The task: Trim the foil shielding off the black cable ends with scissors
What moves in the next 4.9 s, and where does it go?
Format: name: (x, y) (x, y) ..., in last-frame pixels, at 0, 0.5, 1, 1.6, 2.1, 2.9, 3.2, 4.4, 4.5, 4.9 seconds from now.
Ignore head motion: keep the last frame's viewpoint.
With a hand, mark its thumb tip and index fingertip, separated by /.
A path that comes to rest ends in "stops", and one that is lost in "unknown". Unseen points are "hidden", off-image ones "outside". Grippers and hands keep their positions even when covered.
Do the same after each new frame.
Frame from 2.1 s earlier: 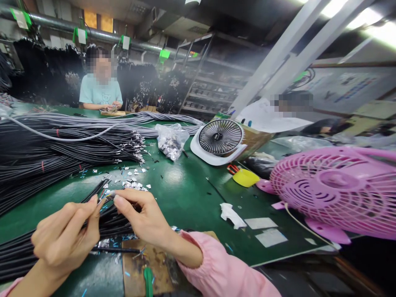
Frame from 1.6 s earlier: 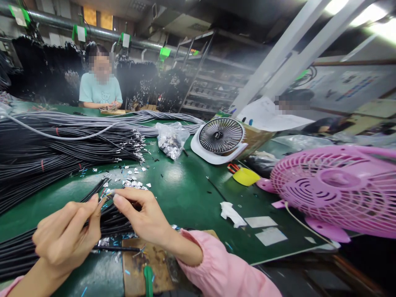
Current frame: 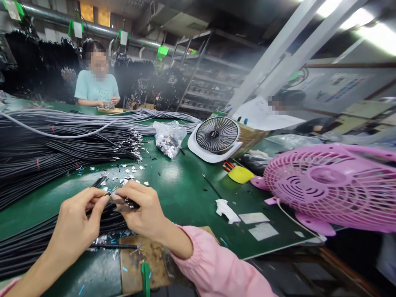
black snip scissors: (129, 203) (134, 185) (172, 165) (136, 193) (131, 202) (135, 199) (135, 198) (133, 201) (133, 201) (136, 193)
black cable: (92, 205) (90, 205) (88, 200) (90, 206) (92, 209) (90, 205) (93, 208) (93, 207) (92, 207) (83, 192)
left hand: (107, 196)/(110, 200) (110, 197)/(107, 206) (113, 195)/(104, 203) (106, 195)/(110, 198) (108, 199)/(111, 212) (111, 197)/(103, 214) (111, 201)/(109, 218) (111, 199)/(106, 219) (112, 199)/(106, 220) (91, 177)/(89, 195)
right hand: (116, 198)/(114, 209) (110, 192)/(121, 204) (140, 164)/(147, 180) (122, 187)/(119, 192) (120, 194)/(115, 199) (120, 195)/(117, 198) (117, 198)/(115, 201) (114, 203)/(111, 200) (116, 202)/(112, 202) (120, 193)/(120, 202)

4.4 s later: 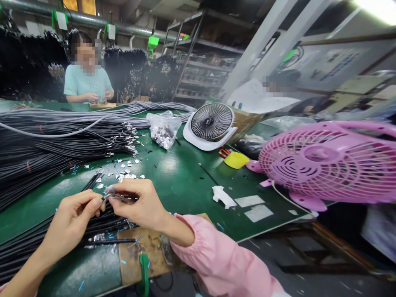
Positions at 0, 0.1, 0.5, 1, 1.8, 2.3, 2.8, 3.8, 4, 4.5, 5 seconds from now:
black snip scissors: (127, 196) (126, 196) (129, 188) (132, 181) (131, 187) (128, 193) (129, 197) (130, 201) (126, 208) (134, 199) (129, 194)
black cable: (85, 206) (85, 207) (75, 192) (68, 186) hidden hidden hidden hidden hidden hidden hidden
black cable: hidden hidden hidden hidden (91, 206) (82, 203) (83, 202) (85, 209) (85, 215) (84, 211) (86, 204)
left hand: (103, 197)/(101, 216) (104, 197)/(100, 218) (82, 177)/(83, 194) (87, 180)/(83, 182) (112, 202)/(109, 211) (104, 195)/(104, 200) (105, 198)/(103, 202) (104, 198)/(106, 207) (106, 205)/(106, 225) (100, 197)/(103, 216) (108, 197)/(109, 210)
right hand: (107, 200)/(104, 197) (109, 199)/(105, 199) (114, 190)/(114, 199) (117, 176)/(120, 192) (115, 190)/(119, 198) (112, 190)/(107, 184) (111, 191)/(106, 197) (112, 196)/(106, 204) (112, 199)/(102, 205) (105, 199)/(106, 206) (115, 191)/(109, 191)

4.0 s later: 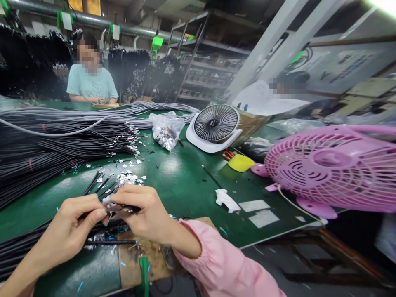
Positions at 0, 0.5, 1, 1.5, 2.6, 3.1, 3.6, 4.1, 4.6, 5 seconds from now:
black snip scissors: (127, 210) (135, 200) (130, 195) (127, 200) (123, 220) (128, 204) (131, 201) (132, 200) (125, 199) (134, 184)
black cable: (85, 214) (84, 210) (87, 204) (87, 203) (88, 218) (77, 217) (78, 217) (76, 207) (85, 209) (84, 216)
left hand: (107, 206)/(106, 226) (100, 198)/(103, 216) (109, 198)/(109, 210) (109, 202)/(106, 208) unknown
right hand: (113, 200)/(103, 205) (105, 199)/(107, 206) (116, 191)/(109, 191) (116, 195)/(109, 201) (108, 213)/(110, 221) (110, 202)/(95, 200) (110, 193)/(98, 201) (109, 194)/(108, 204) (109, 197)/(116, 206) (111, 201)/(123, 205)

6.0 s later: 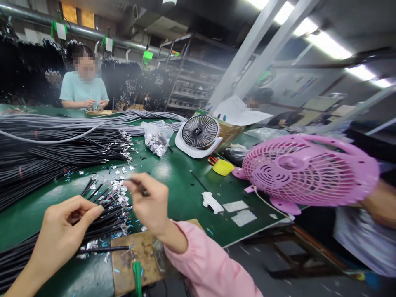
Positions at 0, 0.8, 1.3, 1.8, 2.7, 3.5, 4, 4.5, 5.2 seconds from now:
black snip scissors: (140, 188) (118, 239) (125, 204) (127, 206) (125, 203) (128, 208) (126, 212) (125, 209) (128, 211)
black cable: (79, 217) (82, 217) (83, 214) (82, 216) (78, 219) (78, 222) (81, 222) (71, 228) (74, 228)
left hand: (102, 207)/(98, 221) (100, 200)/(94, 227) (102, 205)/(101, 222) (103, 207)/(102, 217) (99, 210)/(97, 219) (102, 215)/(100, 234) (93, 210)/(95, 217) (84, 213)/(85, 212) (86, 213)/(92, 212)
right hand: (128, 179)/(122, 185) (103, 222)/(103, 231) (110, 202)/(112, 216) (112, 202)/(108, 209) (105, 206)/(108, 215) (104, 212)/(112, 219) (108, 210)/(113, 223) (106, 210)/(95, 206) (105, 210)/(97, 211)

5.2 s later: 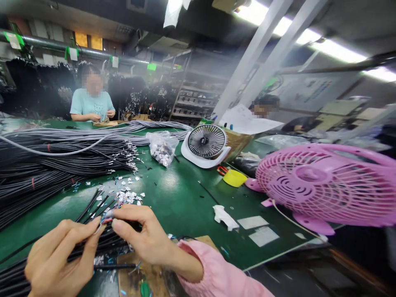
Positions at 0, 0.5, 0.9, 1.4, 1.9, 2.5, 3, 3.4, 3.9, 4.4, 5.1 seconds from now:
black snip scissors: (134, 225) (132, 225) (129, 222) (123, 231) (126, 230) (134, 211) (138, 212) (135, 211) (134, 207) (144, 191) (129, 207)
black cable: (80, 242) (82, 230) (88, 233) (91, 233) (93, 229) (93, 231) (89, 235) (93, 230) (92, 229) (82, 213) hidden
left hand: (93, 226)/(98, 225) (98, 215)/(86, 249) (111, 221)/(110, 237) (108, 218)/(108, 234) (113, 221)/(110, 235) (111, 225)/(107, 238) (110, 221)/(106, 236) (109, 219)/(107, 231) (116, 219)/(110, 234) (77, 214)/(76, 218) (99, 193)/(99, 185)
right hand: (110, 224)/(103, 225) (110, 221)/(107, 228) (108, 219)/(108, 224) (114, 220)/(114, 231) (124, 206)/(123, 222) (122, 199)/(129, 214) (119, 212)/(129, 223) (121, 217)/(126, 224) (110, 218)/(120, 223) (133, 188)/(128, 194) (119, 205)/(117, 212)

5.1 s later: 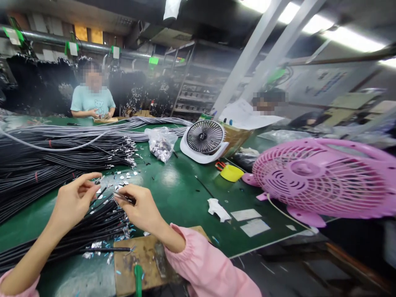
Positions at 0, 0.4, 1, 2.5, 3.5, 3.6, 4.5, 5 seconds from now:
black snip scissors: (126, 198) (127, 200) (126, 197) (133, 198) (119, 212) (118, 215) (128, 203) (132, 199)
black cable: (87, 193) (87, 206) (87, 211) (83, 211) (96, 212) (94, 213) (92, 208) (87, 213)
left hand: (98, 185)/(98, 178) (108, 198)/(100, 213) (106, 197)/(94, 221) (101, 205)/(101, 214) (104, 203)/(108, 210) (106, 201)/(105, 214) (114, 206)/(101, 219) (102, 204)/(103, 210)
right hand: (116, 196)/(114, 203) (111, 196)/(109, 199) (110, 198)/(106, 194) (110, 197)/(109, 204) (123, 206)/(112, 205) (120, 205)/(111, 205) (114, 199)/(112, 205) (111, 197)/(119, 209)

